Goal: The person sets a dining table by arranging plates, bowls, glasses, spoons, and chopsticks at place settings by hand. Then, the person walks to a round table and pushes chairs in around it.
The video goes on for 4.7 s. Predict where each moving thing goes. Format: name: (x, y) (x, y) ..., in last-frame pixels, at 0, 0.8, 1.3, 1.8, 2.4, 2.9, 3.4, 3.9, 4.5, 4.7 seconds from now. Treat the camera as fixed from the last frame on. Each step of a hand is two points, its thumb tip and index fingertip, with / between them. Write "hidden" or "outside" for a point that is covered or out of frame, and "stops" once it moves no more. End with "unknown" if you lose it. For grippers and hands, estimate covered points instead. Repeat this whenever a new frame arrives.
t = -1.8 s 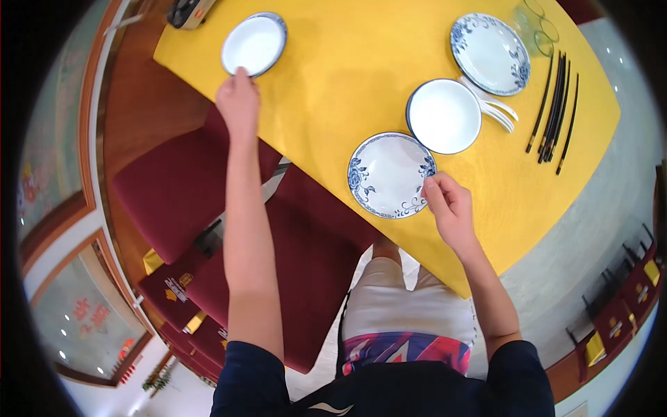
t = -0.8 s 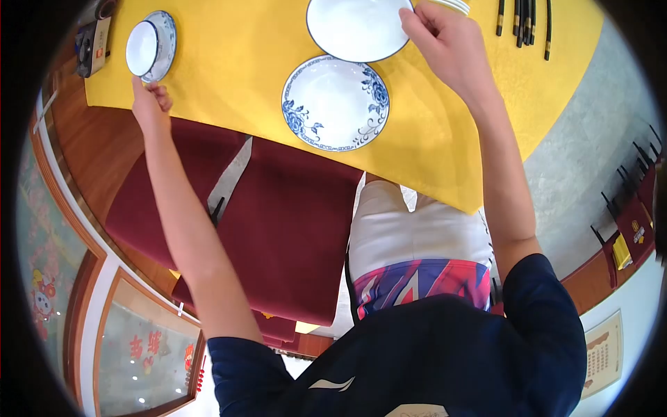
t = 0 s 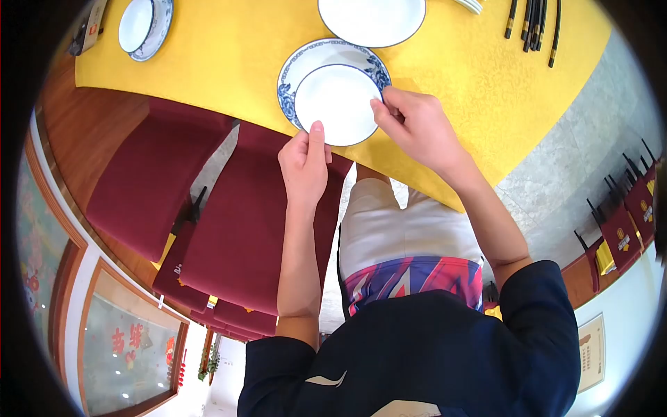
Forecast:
white bowl with blue rim: (338, 105) (327, 91) stops
green-tinted drinking glass: hidden hidden hidden hidden (312, 114) (188, 106) (108, 73) (126, 36) (125, 46) (127, 36)
green-tinted drinking glass: hidden hidden hidden hidden hidden hidden hidden hidden (352, 82) (340, 95)
left hand: (318, 124)/(328, 147) (294, 115)/(318, 146) (276, 129)/(307, 156) (285, 138)/(313, 163) (270, 134)/(287, 86) (162, 137)/(178, 109) (105, 77)/(100, 81) (130, 31)/(116, 45) (136, 32)/(111, 55) (142, 51)/(139, 47)
right hand: (375, 109)/(394, 118) (482, 0)/outside unknown

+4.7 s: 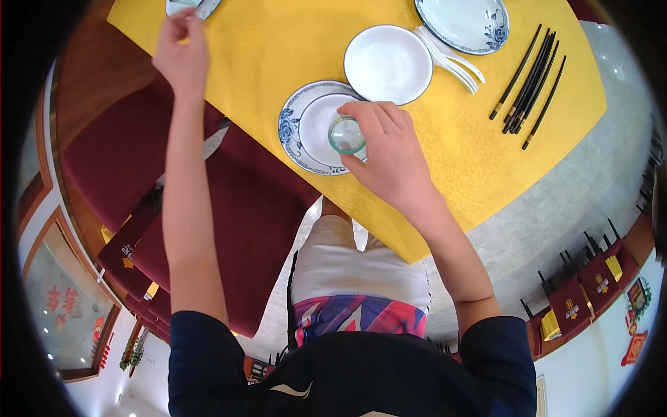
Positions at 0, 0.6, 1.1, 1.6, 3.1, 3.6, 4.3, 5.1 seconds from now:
green-tinted drinking glass: (348, 134) (337, 134) stops
white ceramic spoon: (449, 66) (449, 66) (444, 63) (444, 69) outside outside (188, 0) (182, 7)
white ceramic spoon: (451, 62) (451, 62) (451, 62) (451, 62) (443, 63) (461, 114) (360, 144) (353, 156)
left hand: (194, 16)/(193, 10) (248, 37)/(251, 34) (252, 37)/(255, 35) (253, 38)/(255, 36) (188, 16)/(183, 22) (185, 14)/(168, 29) (175, 22)/(160, 31) (300, 242)/(298, 247)
right hand: (350, 150)/(346, 115) (343, 150)/(335, 113) (461, 82)/(470, 75) (473, 91)/(475, 88) (469, 84)/(474, 83) (450, 150)/(448, 147) (370, 175)/(361, 180) (402, 276)/(402, 268)

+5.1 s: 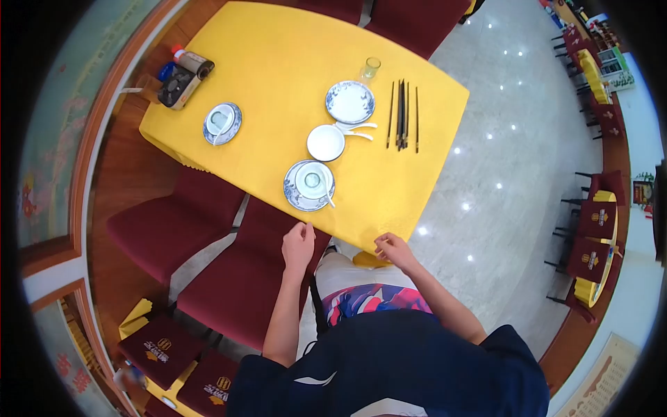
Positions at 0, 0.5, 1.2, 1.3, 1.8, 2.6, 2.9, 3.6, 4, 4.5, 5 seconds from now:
blue floral plate: (350, 102) (350, 102) (350, 102) (350, 102) (350, 102) (347, 97) (342, 102) (409, 85) (428, 62) (403, 56) (405, 35)
blue floral plate: hidden hidden hidden hidden hidden hidden hidden (403, 93) (423, 69) (400, 64) (396, 73)
left hand: (310, 224)/(310, 235) (430, 255)/(423, 260) (476, 207)/(470, 209) (477, 192)/(472, 193) (378, 118)/(383, 122) (354, 109)/(349, 116) (351, 113)/(348, 117) (417, 100)/(413, 102) (432, 78)/(428, 81) (412, 68)/(409, 74) (413, 73)/(410, 79)
right hand: (377, 241)/(377, 242) (462, 257)/(462, 261) (503, 200)/(499, 206) (501, 190)/(499, 195) (502, 145)/(501, 149) (472, 74)/(468, 74) (461, 58)/(458, 59) (450, 59)/(447, 62) (429, 54)/(421, 50) (399, 52)/(388, 49) (403, 33)/(395, 34)

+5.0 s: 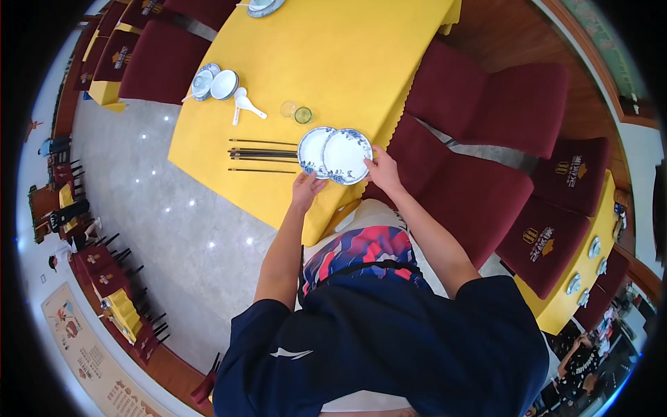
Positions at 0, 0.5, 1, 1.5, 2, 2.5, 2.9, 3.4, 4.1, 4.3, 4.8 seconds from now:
white bowl with blue rim: (223, 83) (223, 83) (223, 83) (223, 83) (223, 83) (228, 78) (345, 17) (360, 20) (371, 23) (377, 20) (322, 122)
white bowl with blue rim: hidden hidden hidden hidden hidden (226, 91) (329, 32) (346, 31) (355, 34) stops
blue floral plate: (347, 156) (373, 61) (365, 33) (362, 37) stops
left hand: (314, 173)/(314, 171) (313, 165)/(314, 168) (313, 167)/(318, 173) (281, 182)/(293, 186) (260, 189)/(279, 192) (269, 191)/(279, 194) stops
right hand: (365, 161)/(369, 151) (381, 72)/(388, 72) (373, 45)/(377, 48) (344, 75)/(347, 82) (237, 78)/(251, 70) (236, 74)/(245, 68) (361, 24)/(367, 27) (375, 27)/(376, 33) (388, 23)/(398, 29) (395, 18)/(407, 23) (338, 116)/(343, 119)

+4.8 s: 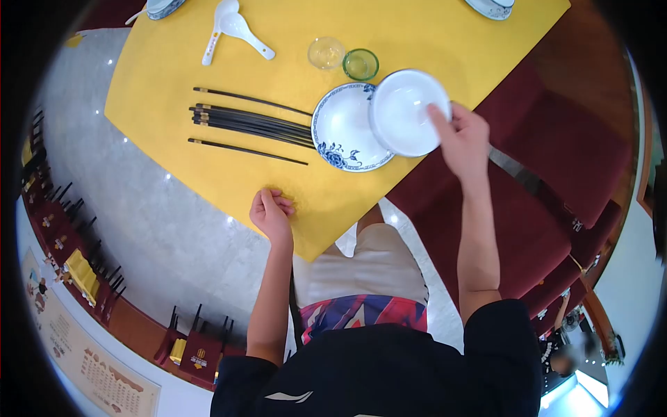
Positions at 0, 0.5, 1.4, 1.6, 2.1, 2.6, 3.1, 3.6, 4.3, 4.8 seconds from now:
white bowl with blue rim: (410, 113) (359, 134) (365, 129) stops
blue floral plate: (352, 127) (352, 127) (352, 127) (352, 127) (352, 127) (352, 127) (352, 127) (362, 125) (366, 129) (366, 129)
green-tinted drinking glass: (361, 65) (361, 65) (359, 64) (398, 55) outside outside hidden hidden outside outside
clear drinking glass: (326, 53) (326, 53) (324, 53) (320, 49) (309, 72) (342, 122) (356, 130) (365, 135) (373, 129) (373, 129)
left hand: (264, 188)/(278, 194) (267, 190)/(281, 196) (325, 67)/(323, 31) (329, 64)/(317, 36) (322, 91)/(302, 54) (344, 144)/(337, 105) (361, 145)/(366, 116) (360, 154)/(370, 116) (251, 136)/(256, 152) (253, 137)/(258, 154)
right hand: (431, 107)/(431, 111) (382, 126)/(397, 137) (352, 75)/(364, 46) (392, 59)/(409, 56) outside outside (477, 60)/(501, 50) (377, 163)/(396, 118) (387, 136)/(388, 105) (260, 51)/(277, 43)

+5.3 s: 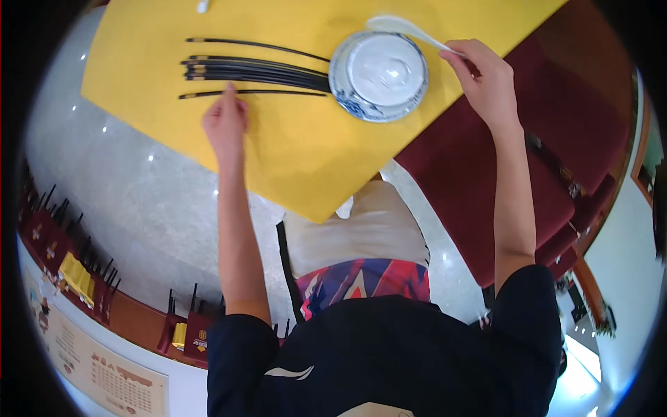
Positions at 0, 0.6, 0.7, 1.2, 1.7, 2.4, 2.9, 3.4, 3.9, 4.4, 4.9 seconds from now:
white ceramic spoon: (406, 29) (409, 62) (407, 62) (424, 69) stops
white ceramic spoon: (203, 5) outside outside outside (458, 6) outside outside outside outside outside hidden
bunch of black chopsticks: (257, 72) (257, 72) (257, 72) (257, 72) (257, 72) (257, 72) (257, 72) (257, 72) (250, 77) (284, 92) (314, 90)
left hand: (229, 85)/(243, 107) outside/(199, 3) outside/(203, 1) (271, 14)/(260, 23) (439, 53)/(450, 40) outside outside outside (283, 81)/(292, 48) (279, 98)/(289, 72) (299, 97)/(303, 78)
right hand: (445, 52)/(452, 48) (432, 79)/(437, 74) (433, 82)/(437, 73) (464, 85)/(476, 71) (457, 45)/(447, 42) (565, 2)/outside outside (571, 41)/(557, 37) (432, 241)/(426, 238) (384, 289)/(379, 284) (377, 289)/(372, 284)

